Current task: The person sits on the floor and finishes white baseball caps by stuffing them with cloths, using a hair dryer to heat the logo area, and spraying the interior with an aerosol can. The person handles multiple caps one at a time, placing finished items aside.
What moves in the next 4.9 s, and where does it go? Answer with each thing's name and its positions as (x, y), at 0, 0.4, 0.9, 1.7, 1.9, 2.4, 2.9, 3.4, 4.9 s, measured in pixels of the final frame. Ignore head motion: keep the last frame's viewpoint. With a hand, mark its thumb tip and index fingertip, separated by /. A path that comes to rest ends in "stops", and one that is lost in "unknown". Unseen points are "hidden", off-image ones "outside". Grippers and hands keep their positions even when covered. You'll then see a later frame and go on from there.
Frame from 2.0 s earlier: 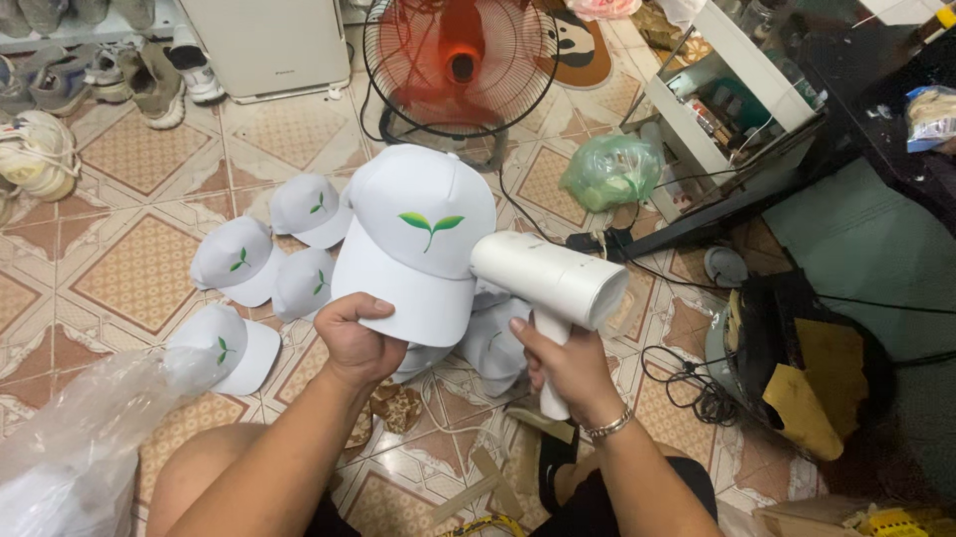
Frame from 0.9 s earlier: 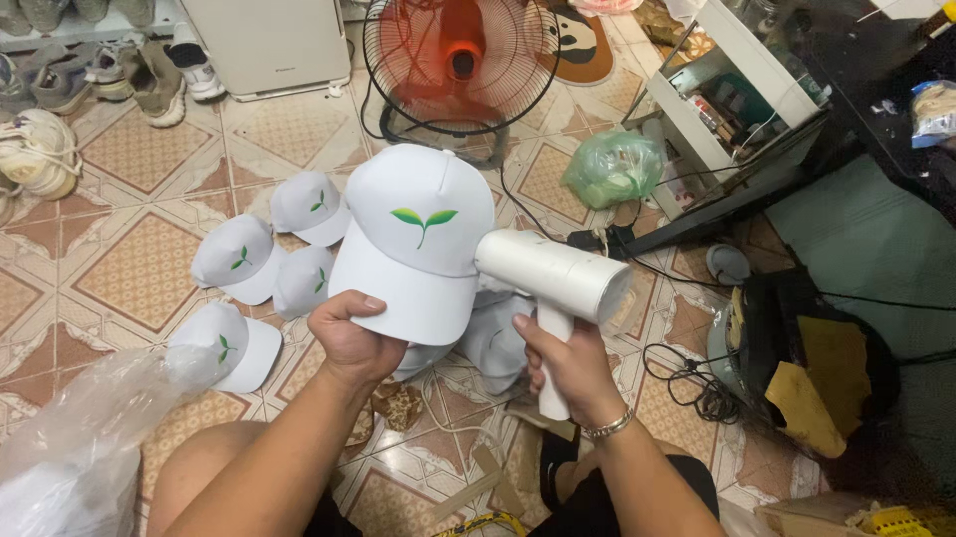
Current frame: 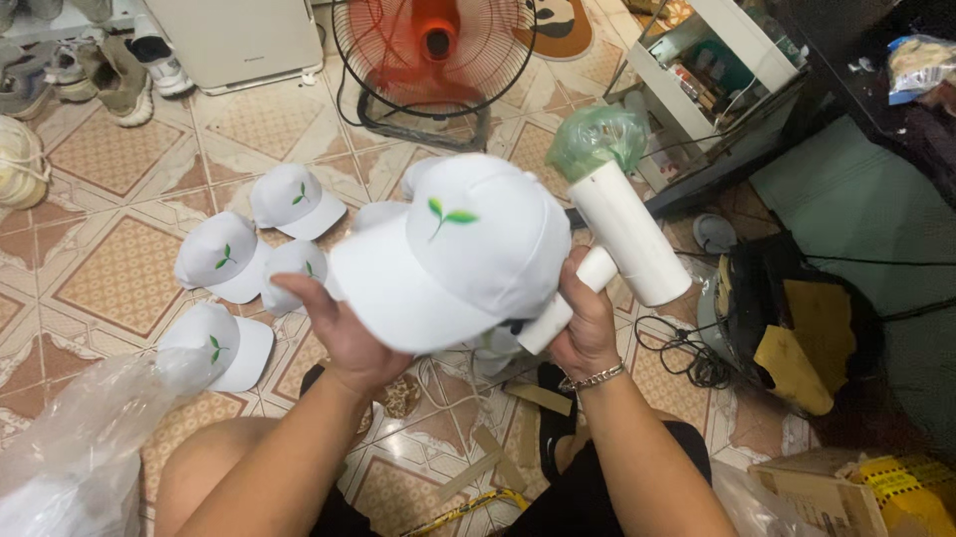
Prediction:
white baseball cap with green sprout logo and plush stuffing: (456, 249) (465, 245) (473, 236) (470, 274) (460, 274) (409, 218) (470, 232) (466, 237) (412, 222)
white handheld steamer dryer: (626, 239) (627, 243) (627, 233) (649, 239) (637, 243) (599, 268) (615, 269) (608, 268) (539, 261)
left hand: (299, 280)/(412, 240) (414, 299)/(438, 276) (491, 359)/(478, 293) (464, 409)/(475, 389) (447, 408)/(480, 373) (417, 293)/(434, 271) (482, 321)/(506, 325) (461, 308)/(479, 285) (435, 293)/(440, 281)
right hand: (565, 260)/(564, 262) (564, 264)/(570, 273) (573, 256)/(550, 245) (570, 274)/(590, 260) (558, 282)/(580, 266) (515, 294)/(528, 287) (543, 287)/(547, 288) (524, 288)/(546, 290) (511, 297)/(520, 289)

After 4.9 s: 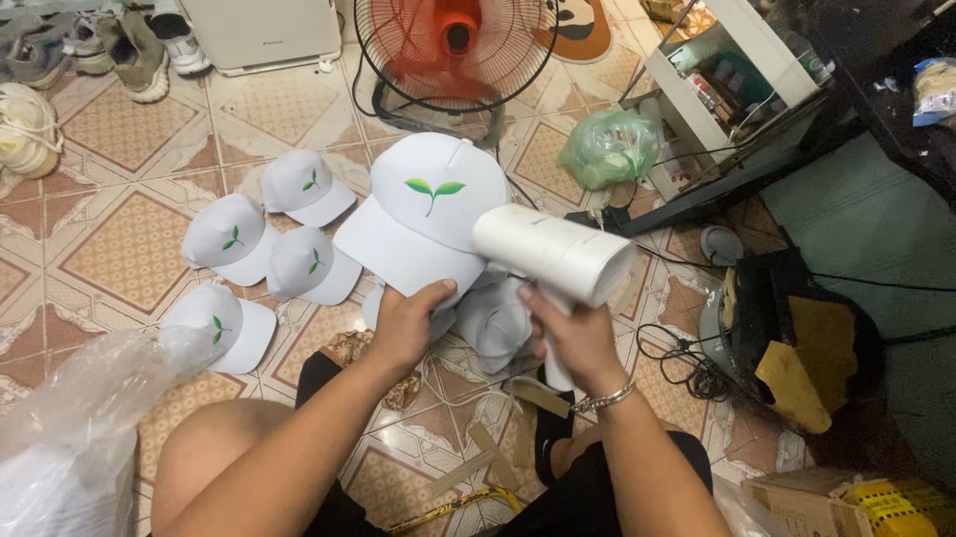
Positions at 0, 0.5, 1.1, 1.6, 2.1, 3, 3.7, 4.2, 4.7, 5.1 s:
white baseball cap with green sprout logo and plush stuffing: (426, 212) (424, 209) (425, 209) (432, 216) (428, 211) (422, 206) (527, 270) (502, 280) (453, 231) (450, 230)
white handheld steamer dryer: (553, 258) (566, 254) (545, 271) (569, 258) (566, 262) (539, 281) (700, 245) (663, 238) (589, 256) (568, 269)
left hand: (446, 285)/(450, 274) (447, 286)/(450, 269) (450, 290)/(455, 277) (453, 297)/(457, 279) (448, 293)/(454, 281) (441, 293)/(446, 280) (446, 353)/(483, 301) (425, 313)/(456, 268) (415, 292)/(411, 235) (418, 301)/(428, 238)
right hand: (523, 292)/(531, 285) (525, 296)/(534, 291) (523, 306)/(532, 295) (531, 299)/(538, 297) (525, 307)/(533, 302) (514, 316)/(523, 307) (656, 262)/(640, 270) (617, 260)/(602, 258) (571, 292)/(572, 285) (552, 305)/(557, 296)

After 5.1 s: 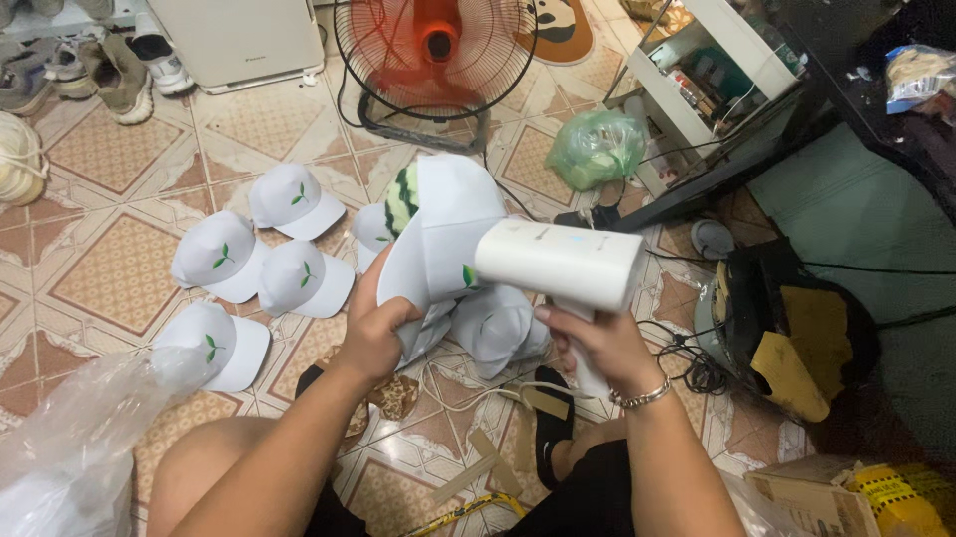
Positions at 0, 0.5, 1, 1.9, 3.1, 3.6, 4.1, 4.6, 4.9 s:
white handheld steamer dryer: (560, 268) (568, 255) (574, 253) (545, 273) (538, 276) (563, 250) (550, 260) (519, 282) (542, 267)
right hand: (545, 305)/(550, 296) (544, 299)/(552, 293) (545, 300)/(553, 294) (533, 310)/(540, 301) (533, 317)/(538, 299) (527, 300)/(533, 300) (514, 310)/(523, 309) (505, 318)/(514, 302) (522, 311)/(529, 298)

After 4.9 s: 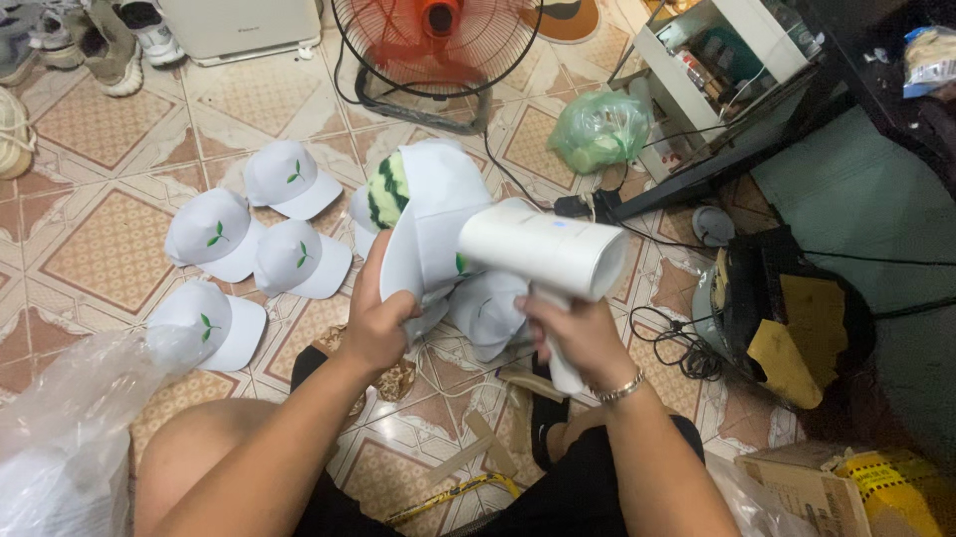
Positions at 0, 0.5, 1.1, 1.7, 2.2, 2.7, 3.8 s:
white baseball cap with green sprout logo and plush stuffing: (436, 221) (436, 210) (437, 224) (441, 235) (451, 230) (457, 204) (580, 281)
white handheld steamer dryer: (544, 255) (545, 262) (567, 248) (544, 261) (576, 236) (554, 258) (665, 229)
left hand: (408, 300)/(417, 236) (400, 298)/(409, 232) (402, 305)/(412, 230) (413, 316)/(429, 242) (413, 318)/(429, 242) (431, 321)/(440, 242) (464, 419)/(507, 332)
right hand: (523, 300)/(530, 287) (530, 309)/(536, 295) (532, 300)/(541, 291) (527, 306)/(532, 287) (539, 291)/(544, 284) (538, 302)/(544, 294) (602, 244)/(573, 236)

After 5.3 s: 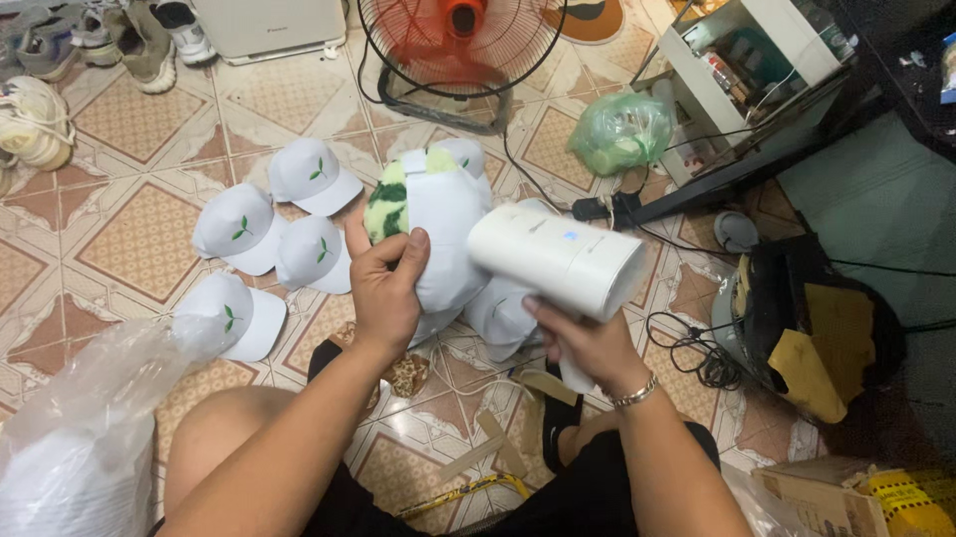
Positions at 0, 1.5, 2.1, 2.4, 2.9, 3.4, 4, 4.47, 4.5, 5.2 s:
white baseball cap with green sprout logo and plush stuffing: (439, 239) (434, 238) (438, 241) (440, 244) (441, 249) (446, 255) stops
white handheld steamer dryer: (557, 264) (546, 268) (547, 270) (563, 260) (558, 275) (583, 261) (575, 266) (577, 259) (574, 261) (562, 279)
left hand: (420, 236)/(432, 253) (419, 239)/(430, 245) (418, 241)/(431, 252) (416, 240)/(433, 251) (403, 240)/(428, 248) stops
right hand: (529, 307)/(536, 300) (513, 322)/(521, 315) (516, 325)/(524, 317) (529, 314)/(541, 311) (542, 314)/(549, 305) (551, 311)/(558, 306) (556, 311)/(561, 303) (554, 313)/(560, 307) (553, 316)/(559, 307) (553, 331)/(557, 320)

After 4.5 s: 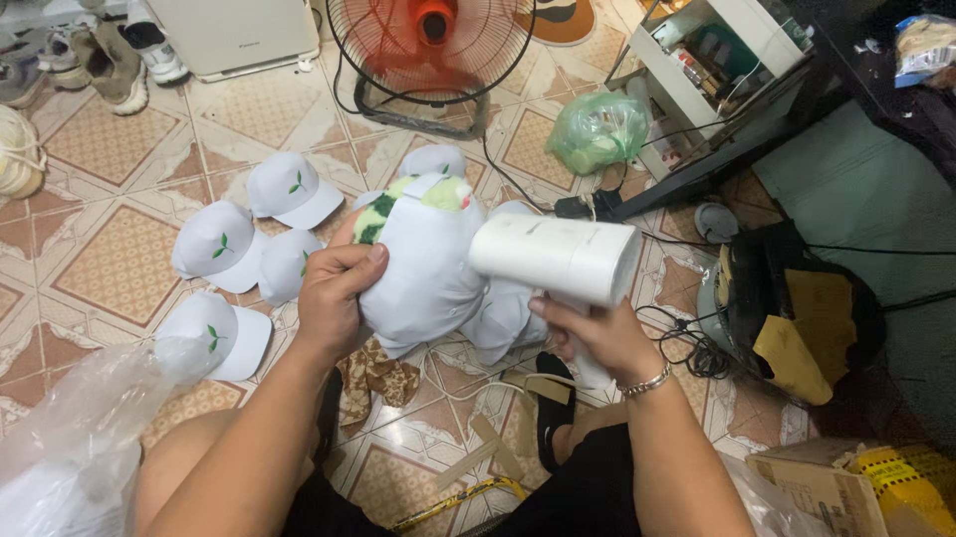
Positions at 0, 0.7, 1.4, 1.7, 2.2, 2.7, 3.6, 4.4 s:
white baseball cap with green sprout logo and plush stuffing: (421, 264) (420, 264) (419, 266) (418, 267) (416, 266) (438, 239) (478, 282) (438, 230)
white handheld steamer dryer: (554, 260) (543, 278) (538, 280) (546, 267) (537, 282) (577, 236) (598, 239) (647, 228)
left hand: (381, 254)/(402, 254) (380, 251)/(404, 254) (381, 251)/(403, 256) (379, 253)/(403, 259) (376, 253)/(399, 259) (348, 242)/(378, 215) (401, 262)/(411, 261) (429, 317)/(428, 252)
right hand: (537, 316)/(543, 306) (538, 330)/(541, 319) (532, 331)/(535, 316) (533, 327)/(534, 319) (528, 328)/(532, 312) (540, 264)/(531, 249) (564, 252)/(544, 243) (590, 261)/(588, 255)

